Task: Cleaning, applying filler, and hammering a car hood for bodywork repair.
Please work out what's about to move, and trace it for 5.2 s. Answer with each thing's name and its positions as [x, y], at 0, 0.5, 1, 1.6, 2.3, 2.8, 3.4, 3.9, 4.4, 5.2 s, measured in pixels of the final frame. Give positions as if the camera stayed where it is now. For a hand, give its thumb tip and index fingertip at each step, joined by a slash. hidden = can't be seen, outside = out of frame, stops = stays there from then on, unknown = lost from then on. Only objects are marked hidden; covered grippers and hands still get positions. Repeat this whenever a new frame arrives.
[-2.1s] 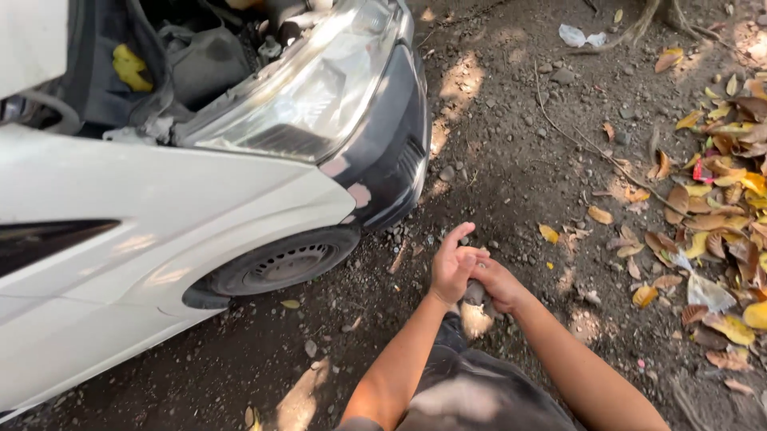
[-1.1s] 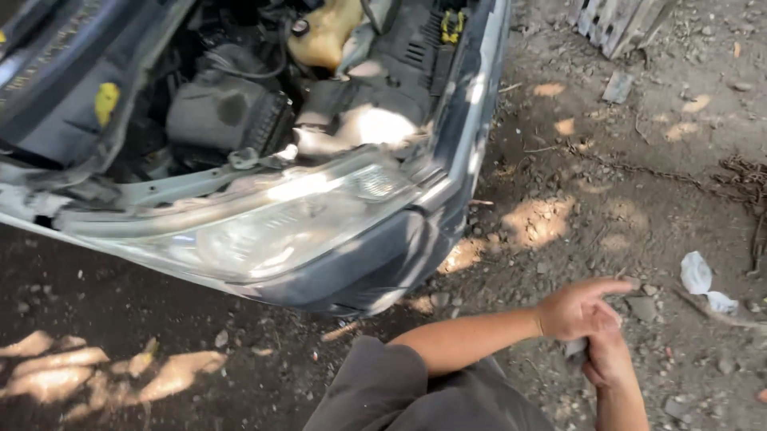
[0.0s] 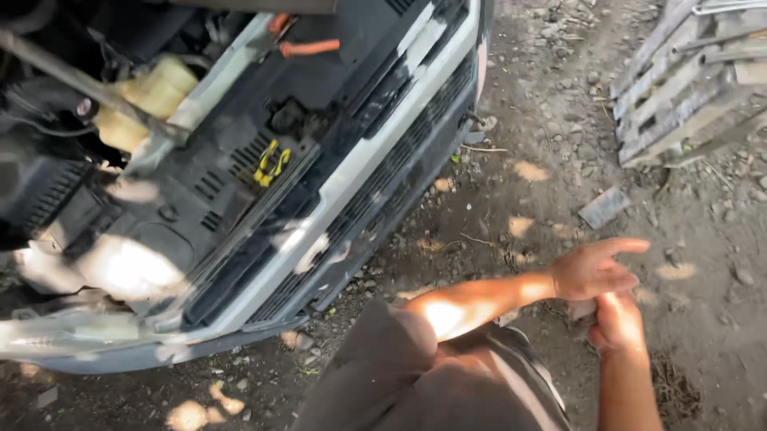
grey-white cloth rag: [581, 310] [602, 148] [526, 110] [619, 66] [625, 66] [611, 83] [546, 215] [518, 388] outside outside
ball-peen hammer with yellow handle: hidden [742, 34] [742, 34] [742, 34] [766, 23] [693, 56] [609, 94] [491, 219] [371, 301] [150, 396]
left hand: [623, 277]/[637, 240] [611, 126]/[610, 125] [540, 78]/[537, 87] [640, 51]/[614, 63] [646, 53]/[617, 68] [633, 73]/[603, 90] [560, 203]/[540, 221] [513, 374]/[510, 379] outside outside
right hand: [584, 258]/[580, 248] [644, 118]/[629, 112] [715, 41]/[711, 46] [736, 44]/[747, 62] [741, 43]/[741, 59] unknown

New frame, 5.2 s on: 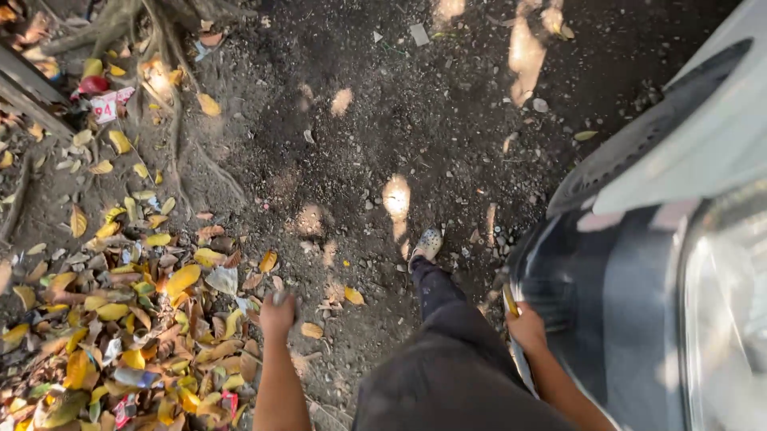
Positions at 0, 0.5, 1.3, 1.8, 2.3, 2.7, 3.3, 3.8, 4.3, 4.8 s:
grey-white cloth rag: [279, 295] [342, 115] outside outside outside outside outside stops
ball-peen hammer with yellow handle: [511, 302] [512, 41] outside outside outside outside outside outside outside outside
left hand: [294, 294]/[278, 294] [343, 99]/[340, 97] outside outside outside outside outside outside outside outside
right hand: [507, 304]/[513, 298] [518, 54]/[509, 56] outside outside outside outside outside outside outside outside

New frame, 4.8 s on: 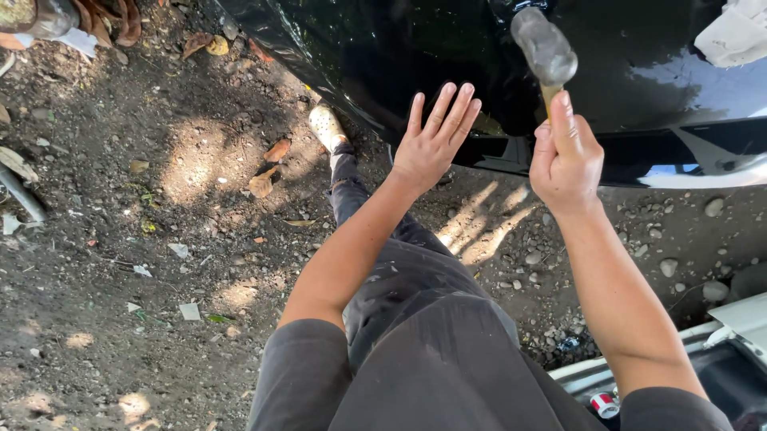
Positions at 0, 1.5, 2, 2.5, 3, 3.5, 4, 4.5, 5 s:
ball-peen hammer with yellow handle: [550, 81] [545, 62] [547, 76] [527, 71] [603, 123] [613, 121] [569, 72] [542, 63] [547, 61]
left hand: [454, 132]/[477, 97] [450, 132]/[475, 96] [448, 133]/[473, 96] [444, 146]/[472, 98] [528, 99]/[479, 11] [541, 116]/[524, 34] [519, 100]/[490, 25] [510, 112]/[490, 32] [500, 129]/[493, 54]
right hand: [545, 124]/[560, 91] [547, 115]/[557, 74] [545, 120]/[558, 87] [539, 122]/[543, 83] [585, 167]/[616, 133] [595, 166]/[628, 133] [565, 124]/[584, 86] [545, 113]/[560, 76] [549, 109]/[558, 77]

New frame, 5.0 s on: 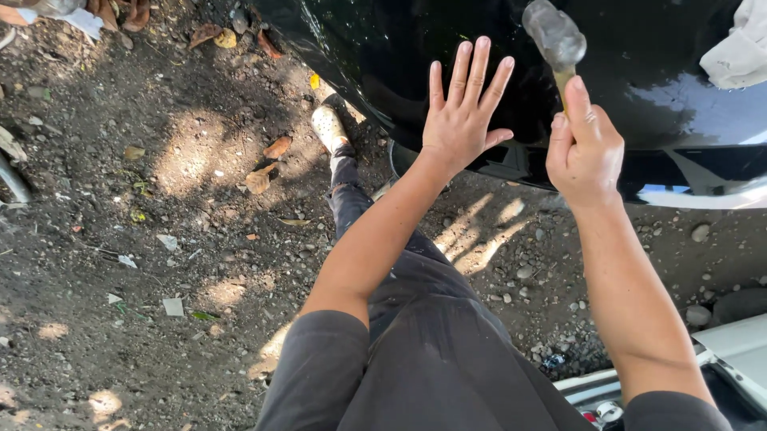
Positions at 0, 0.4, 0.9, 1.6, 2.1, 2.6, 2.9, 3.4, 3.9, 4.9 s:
ball-peen hammer with yellow handle: [562, 67] [557, 64] [544, 52] [597, 125] [609, 166] [584, 121] [567, 109] [549, 89] [581, 106] [607, 112]
left hand: [508, 135]/[508, 58] [509, 134]/[509, 56] [507, 135]/[508, 55] [501, 87]/[456, 4] [564, 142]/[554, 67] [505, 115]/[493, 44] [496, 133]/[507, 55] [492, 139]/[503, 61] [489, 140]/[502, 58] [508, 99]/[470, 23]
right hand: [561, 114]/[573, 83] [558, 110]/[568, 77] [551, 108]/[557, 74] [574, 166]/[612, 129] [583, 189]/[607, 161] [570, 161]/[600, 127] [561, 143]/[579, 111] [556, 131]/[565, 107] [563, 133]/[578, 105] [580, 157]/[626, 124]

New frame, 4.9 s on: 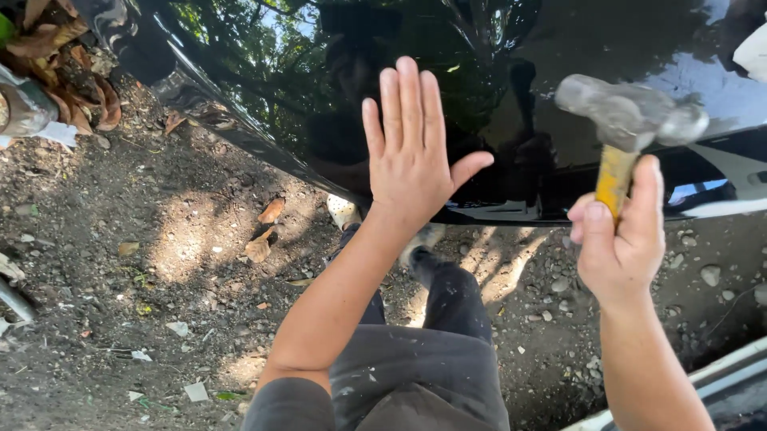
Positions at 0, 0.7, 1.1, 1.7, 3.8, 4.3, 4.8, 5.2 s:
ball-peen hammer with yellow handle: [621, 146] [737, 137] [601, 110] [539, 102] hidden hidden hidden [671, 58]
left hand: [492, 152]/[425, 78] [590, 146]/[529, 77] [550, 179]/[477, 127] [551, 177]/[480, 126] [551, 160]/[485, 106] [547, 162]/[486, 107] [547, 173]/[478, 124] [546, 172]/[475, 127]
right hand: [599, 204]/[649, 157] [720, 191]/[749, 136] [634, 140]/[628, 115] [595, 119]/[556, 109] unknown

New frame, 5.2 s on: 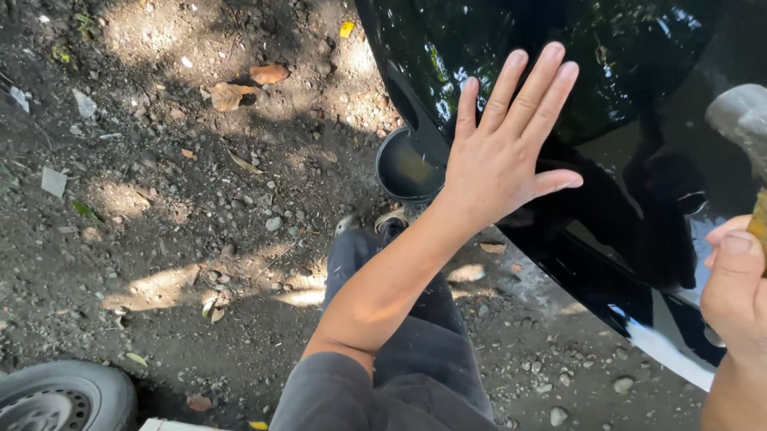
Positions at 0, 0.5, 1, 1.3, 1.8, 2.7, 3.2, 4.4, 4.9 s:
ball-peen hammer with yellow handle: [755, 174] [738, 123] [753, 197] [757, 202] [756, 212] [753, 203] [747, 180] [709, 188] [700, 186]
left hand: [578, 184]/[569, 69] [575, 188]/[568, 71] [578, 182]/[566, 67] [587, 179]/[567, 66] [619, 114]/outside [632, 138]/[637, 35] [534, 172]/[584, 84] [621, 83]/outside [589, 188]/[596, 81]
right hand: [740, 245]/[715, 259] [753, 256]/[725, 262] [726, 231]/[760, 198] [725, 235]/outside [724, 243]/outside [716, 238]/outside [704, 223]/outside [671, 226]/[741, 182] [664, 225]/[735, 180]

